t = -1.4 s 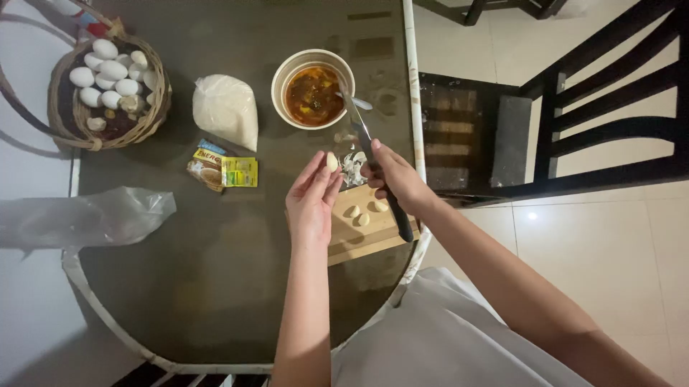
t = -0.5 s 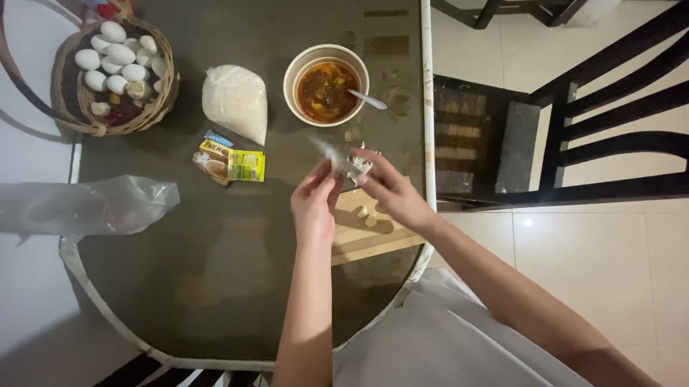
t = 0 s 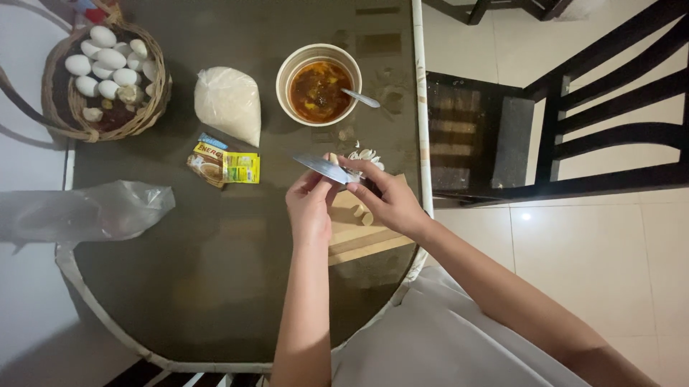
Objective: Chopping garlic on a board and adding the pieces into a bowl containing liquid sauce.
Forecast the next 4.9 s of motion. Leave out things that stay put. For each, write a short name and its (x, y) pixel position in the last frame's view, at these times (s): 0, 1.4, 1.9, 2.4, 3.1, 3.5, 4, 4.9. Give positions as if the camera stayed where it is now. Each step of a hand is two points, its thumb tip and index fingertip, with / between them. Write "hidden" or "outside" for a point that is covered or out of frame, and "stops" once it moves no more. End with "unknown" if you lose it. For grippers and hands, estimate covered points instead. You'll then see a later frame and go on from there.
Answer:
black-handled kitchen knife: (353, 180) (373, 173) (387, 161) (380, 144) (387, 148) (398, 151) (432, 175) (443, 200)
peeled garlic clove: (332, 160) (337, 166) (340, 191) hidden hidden (375, 219) stops
left hand: (332, 169)/(328, 157) (340, 174)/(330, 160) (341, 190)/(335, 187) (370, 216)/(367, 214) (359, 190)/(352, 183) (361, 165)/(357, 162) (356, 175)/(345, 180) (350, 178)/(353, 178)
right hand: (350, 187)/(342, 163) (371, 153)/(361, 152) (367, 154)/(366, 171) (355, 149)/(369, 153) (370, 156)/(367, 160) (380, 154)/(369, 160) (415, 175)/(405, 179) (427, 201)/(417, 203)

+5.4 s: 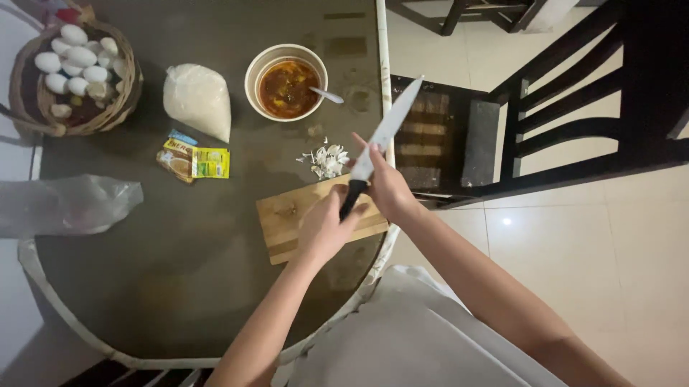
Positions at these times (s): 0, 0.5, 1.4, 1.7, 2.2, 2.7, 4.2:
black-handled kitchen knife: (379, 146) (311, 169) (300, 205) (318, 227) (321, 228) (317, 233) (319, 215)
left hand: (364, 205)/(346, 192) (309, 220)/(294, 212) (280, 250)/(269, 238) (293, 252)/(284, 254) (294, 253)/(286, 254) (295, 252)/(285, 252) (288, 240)/(291, 254)
right hand: (376, 144)/(353, 138) (348, 216)/(344, 199) (352, 216)/(353, 204) (351, 222)/(357, 212) (385, 179)/(379, 208) (328, 187)/(325, 206) (351, 216)/(362, 204)

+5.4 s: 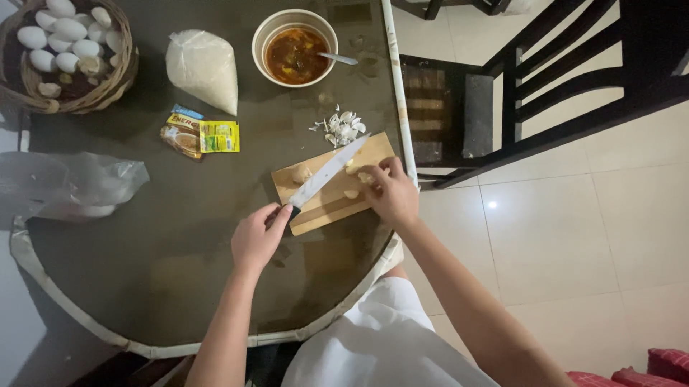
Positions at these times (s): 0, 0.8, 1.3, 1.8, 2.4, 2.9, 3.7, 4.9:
black-handled kitchen knife: (321, 178) (325, 207) (326, 210) (328, 199) (303, 174) (303, 172) (313, 208) (315, 202)
peeled garlic clove: (366, 177) hidden hidden (366, 159) stops
peeled garlic clove: (351, 193) hidden hidden (352, 200) (350, 169) hidden hidden hidden
left hand: (289, 208)/(281, 221) (299, 228)/(288, 227) (301, 229)/(292, 232) (297, 221)/(299, 238) (272, 205)/(274, 228) (270, 206)/(265, 229) (286, 230)/(273, 231) (287, 225)/(275, 232)
right hand: (364, 188)/(364, 171) (364, 133)/(372, 163) (361, 146)/(357, 160) (360, 204)/(366, 193) (351, 176)/(354, 165) (353, 188)/(351, 176) (352, 126)/(364, 159) (376, 144)/(377, 174)

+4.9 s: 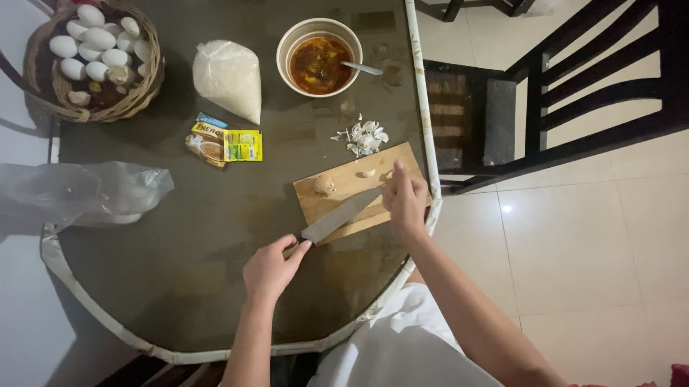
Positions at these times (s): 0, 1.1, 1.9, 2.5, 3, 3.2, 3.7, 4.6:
black-handled kitchen knife: (336, 219) (336, 216) (323, 200) (328, 208) (323, 200) (330, 207) (329, 205) (335, 225)
peeled garlic clove: (360, 208) (360, 208) (375, 198) hidden hidden hidden hidden hidden
peeled garlic clove: (368, 173) (368, 173) (368, 173) (368, 173) (363, 212) (365, 210) (367, 209) hidden
left hand: (309, 243)/(296, 248) (305, 240)/(304, 260) (296, 231)/(290, 253) (302, 238)/(291, 248) (296, 234)/(282, 237) (303, 237)/(291, 248) (301, 235)/(290, 245) (307, 252)/(294, 253)
right hand: (401, 164)/(400, 195) (386, 189)/(387, 190) (368, 199)/(368, 189) (384, 179)/(388, 182) (361, 210)/(373, 208) (366, 214)/(369, 205) (365, 211)/(371, 206) (403, 133)/(406, 175)

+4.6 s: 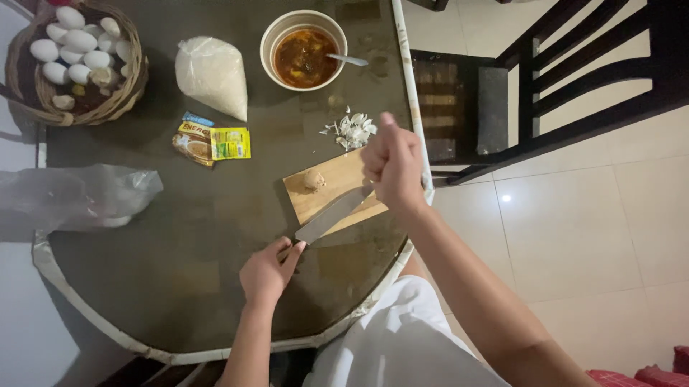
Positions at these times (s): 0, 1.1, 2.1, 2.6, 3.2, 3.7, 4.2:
black-handled kitchen knife: (328, 217) (368, 198) (383, 234) (380, 232) (383, 240) stops
left hand: (302, 245)/(289, 247) (334, 242)/(346, 235) (347, 201)/(348, 197) stops
right hand: (388, 119)/(394, 161) (349, 242)/(348, 231) (403, 270)/(396, 246) (395, 262)/(390, 243) (399, 271)/(394, 249) (404, 278)/(399, 254) (397, 268)/(393, 249)

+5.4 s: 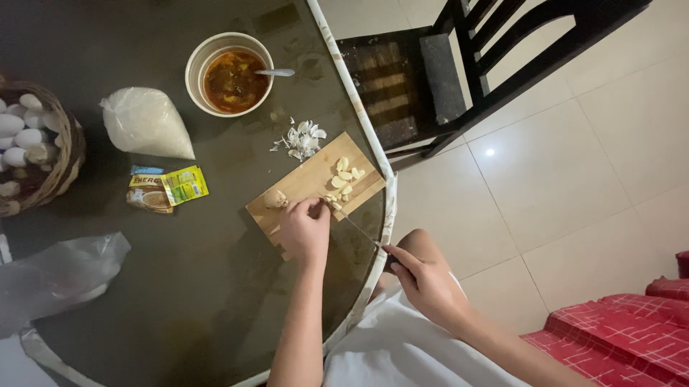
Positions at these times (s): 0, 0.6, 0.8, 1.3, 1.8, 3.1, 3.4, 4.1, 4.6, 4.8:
black-handled kitchen knife: (368, 238) (367, 237) (368, 238) (367, 239) (369, 241) (365, 242) (369, 240) (394, 233) (386, 239) (385, 238)
left hand: (323, 206)/(317, 205) (321, 204)/(317, 203) (319, 206)/(315, 204) (318, 204)/(315, 203) (320, 205)/(317, 205) (317, 209)/(315, 206) (333, 209)/(322, 207) (329, 210)/(322, 187) (341, 213)/(327, 193) (341, 211)/(327, 194)
right hand: (395, 266)/(386, 245) (389, 262)/(381, 242) (394, 266)/(384, 245) (386, 262)/(378, 244) (391, 268)/(382, 248) (385, 269)/(379, 250) (386, 270)/(380, 245) (421, 271)/(417, 251) (412, 272)/(408, 257) (409, 265)/(405, 264)

